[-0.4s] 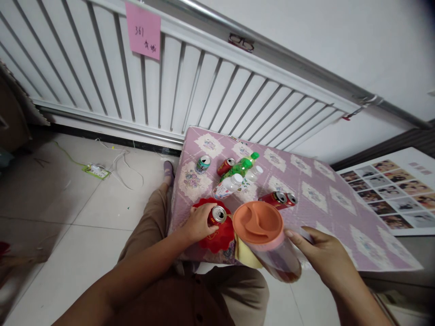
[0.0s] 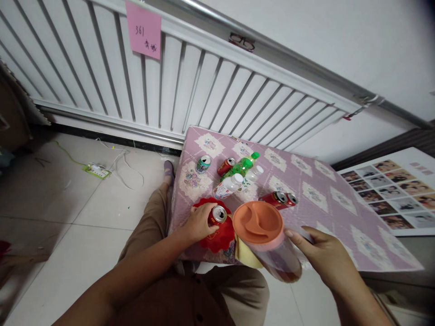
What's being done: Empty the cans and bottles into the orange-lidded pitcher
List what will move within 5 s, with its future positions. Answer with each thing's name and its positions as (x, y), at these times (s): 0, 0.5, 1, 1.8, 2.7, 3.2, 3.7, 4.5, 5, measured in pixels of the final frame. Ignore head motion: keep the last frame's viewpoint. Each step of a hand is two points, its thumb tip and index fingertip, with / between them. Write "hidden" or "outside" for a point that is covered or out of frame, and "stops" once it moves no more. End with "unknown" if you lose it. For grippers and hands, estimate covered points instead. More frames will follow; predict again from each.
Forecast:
clear pitcher with orange lid: (266, 240) (266, 240) (265, 239) (265, 239) (264, 239) (262, 238) (262, 220) (262, 200) (261, 198)

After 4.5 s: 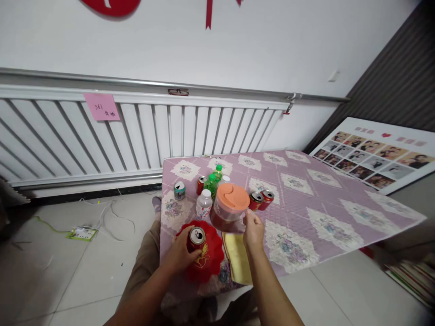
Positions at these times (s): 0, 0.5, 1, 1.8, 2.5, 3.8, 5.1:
folded yellow cloth: (237, 257) (237, 257) (239, 254) (221, 242) (209, 234) (219, 239) (238, 251)
right hand: (247, 209)/(246, 219) (245, 239)/(246, 240) (231, 250)/(233, 244) (227, 254)/(221, 234) (209, 245)/(203, 230) (221, 250)/(210, 238) (229, 257)/(231, 243)

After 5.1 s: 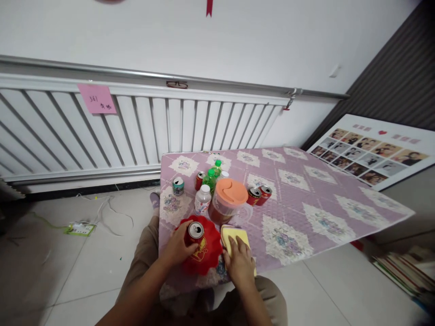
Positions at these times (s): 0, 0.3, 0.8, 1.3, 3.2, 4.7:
red soda can: (195, 235) (194, 234) (195, 235) (196, 237) (197, 237) (279, 206)
left hand: (194, 245)/(193, 222) (193, 245)/(193, 221) (194, 245)/(194, 220) (188, 241)/(184, 218) (172, 228)/(174, 224) unknown
right hand: (227, 250)/(229, 237) (227, 250)/(230, 238) (228, 252)/(230, 239) (238, 243)/(234, 246) (192, 244)/(200, 221) (273, 205)/(283, 199)

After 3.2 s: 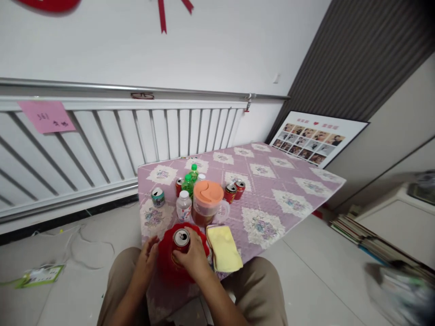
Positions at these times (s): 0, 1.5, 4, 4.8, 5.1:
red soda can: (181, 244) (251, 197) (247, 196) stops
red soda can: (179, 187) (179, 187) hidden (171, 239) (179, 242)
right hand: (177, 253)/(183, 227) (247, 196)/(254, 190) (214, 234)/(211, 236) (208, 241)/(207, 234) (181, 256)/(185, 233)

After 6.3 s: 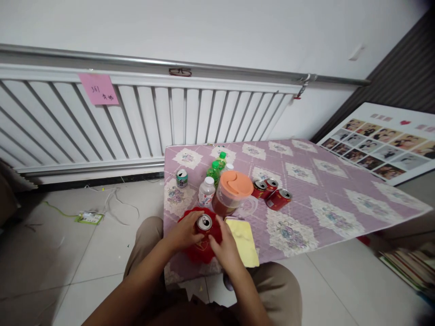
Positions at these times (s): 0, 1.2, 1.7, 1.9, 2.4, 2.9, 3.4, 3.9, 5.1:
clear pitcher with orange lid: (232, 194) (244, 186) (255, 204) (250, 219) (243, 225) (239, 224) (235, 226) (232, 224) (232, 225)
red soda can: (203, 225) (200, 224) (199, 224) (198, 225) (195, 224) stops
left hand: (201, 237)/(206, 213) (199, 235)/(199, 212) (198, 235)/(200, 212) (199, 235)/(199, 212) (196, 236)/(197, 212) stops
right hand: (213, 234)/(215, 215) (263, 192)/(264, 202) (286, 199)/(290, 214) (276, 209)/(282, 224) (261, 217)/(264, 222) (255, 215)/(259, 220) (248, 215)/(252, 221) (243, 210)/(252, 220) (237, 210)/(248, 220)

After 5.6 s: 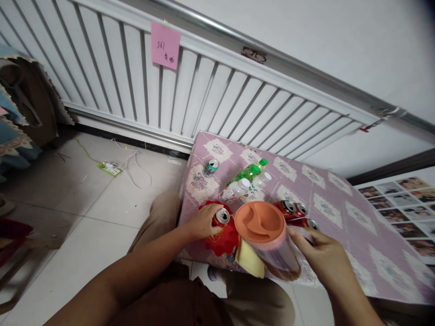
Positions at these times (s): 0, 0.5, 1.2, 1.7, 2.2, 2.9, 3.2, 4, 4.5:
right hand: (287, 230)/(294, 244) (288, 230)/(292, 241) (290, 231)/(290, 237) (289, 230)/(290, 237) (291, 231)/(291, 237) (293, 231)/(296, 241) stops

